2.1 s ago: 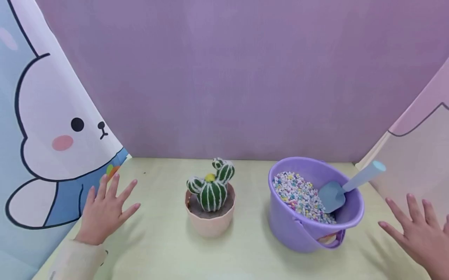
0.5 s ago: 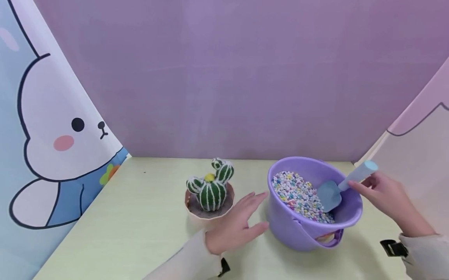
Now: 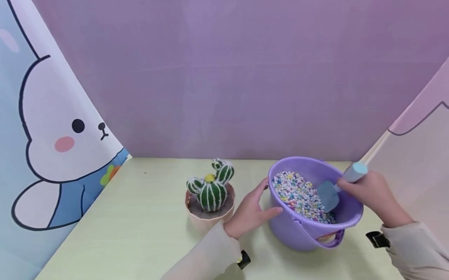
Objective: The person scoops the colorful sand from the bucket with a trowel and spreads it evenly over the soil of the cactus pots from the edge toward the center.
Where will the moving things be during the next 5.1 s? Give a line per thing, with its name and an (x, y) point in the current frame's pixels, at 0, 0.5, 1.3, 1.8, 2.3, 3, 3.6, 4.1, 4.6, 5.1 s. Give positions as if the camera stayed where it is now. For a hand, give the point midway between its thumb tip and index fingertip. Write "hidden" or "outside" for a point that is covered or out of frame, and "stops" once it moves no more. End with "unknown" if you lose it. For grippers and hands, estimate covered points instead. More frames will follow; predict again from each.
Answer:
light blue plastic trowel: (340, 185) (320, 183) (311, 183) (331, 181) (335, 188) (340, 197) (332, 197) (327, 197) (332, 194) (335, 193)
right hand: (341, 184) (326, 180) (313, 182) (336, 175) unknown

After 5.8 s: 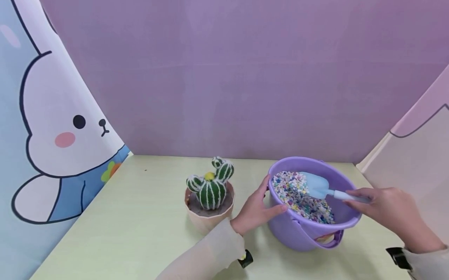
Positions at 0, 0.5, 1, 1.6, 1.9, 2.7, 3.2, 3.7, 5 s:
light blue plastic trowel: (335, 194) (333, 193) (326, 192) (317, 193) (303, 198) (270, 212) (258, 216) (252, 215) (253, 207)
left hand: (277, 187) (266, 196) (234, 217) (182, 205) (179, 196) (191, 192) (191, 193) (192, 195) (196, 197)
right hand: (345, 200) (344, 200) (338, 199) (326, 200) (313, 205) (280, 220) (265, 221) (259, 220) (263, 213)

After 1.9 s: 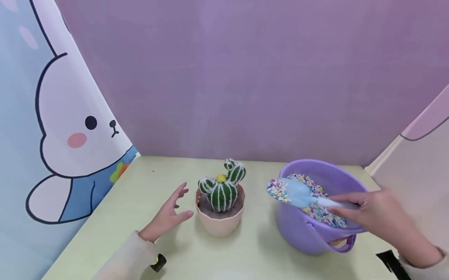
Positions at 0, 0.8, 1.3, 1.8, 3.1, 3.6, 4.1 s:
light blue plastic trowel: (317, 201) (284, 215) (271, 219) (265, 218) (266, 209) stops
left hand: (190, 197) (202, 194) (202, 194) (203, 197) (206, 198) (206, 200) (207, 204)
right hand: (328, 208) (294, 223) (278, 224) (272, 223) (276, 215) (279, 214) (278, 211)

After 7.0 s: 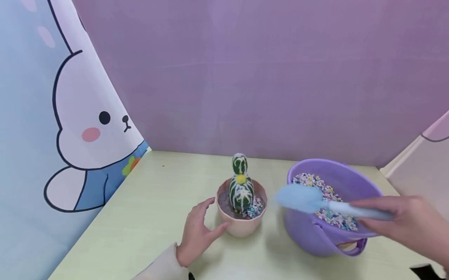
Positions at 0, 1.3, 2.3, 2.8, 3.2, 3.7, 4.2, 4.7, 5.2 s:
light blue plastic trowel: (331, 205) (369, 194) (344, 199) (343, 206) (347, 208) (354, 203) (361, 200) (361, 200) (351, 207)
left hand: (221, 211) (299, 201) (300, 193) (300, 193) (300, 193) (300, 193) (301, 200) (289, 233) (236, 233)
right hand: (349, 215) (388, 205) (364, 210) (364, 219) (362, 220) (369, 216) (380, 215) (385, 212) (373, 222)

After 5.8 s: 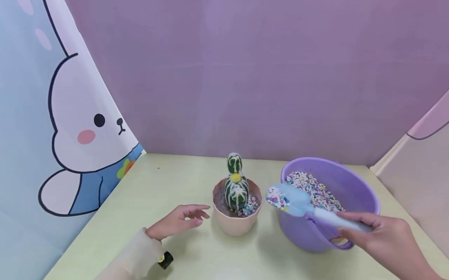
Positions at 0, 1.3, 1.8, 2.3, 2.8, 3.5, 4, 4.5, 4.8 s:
light blue plastic trowel: (316, 212) (279, 222) (277, 219) (278, 215) (277, 215) (276, 211) (274, 206) (278, 211) (276, 209)
left hand: (205, 214) (221, 189) (217, 196) (218, 206) (213, 200) (215, 204) (215, 202) stops
right hand: (338, 226) (293, 232) (290, 226) (290, 220) (290, 218) (287, 216) (283, 211) (293, 216) (291, 213)

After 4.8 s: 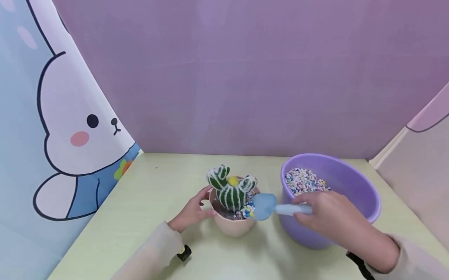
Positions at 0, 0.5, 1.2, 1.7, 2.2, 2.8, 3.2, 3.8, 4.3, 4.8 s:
light blue plastic trowel: (278, 208) (280, 207) (275, 204) (275, 204) (275, 202) (275, 200) (311, 186) (359, 187) (362, 191) (350, 187)
left hand: (215, 198) (220, 203) (216, 198) (219, 201) (219, 202) (218, 202) (214, 212) (252, 231) (289, 214) (294, 189)
right hand: (293, 212) (292, 211) (283, 208) (286, 210) (286, 209) (289, 209) (332, 203) (383, 203) (385, 203) (371, 196)

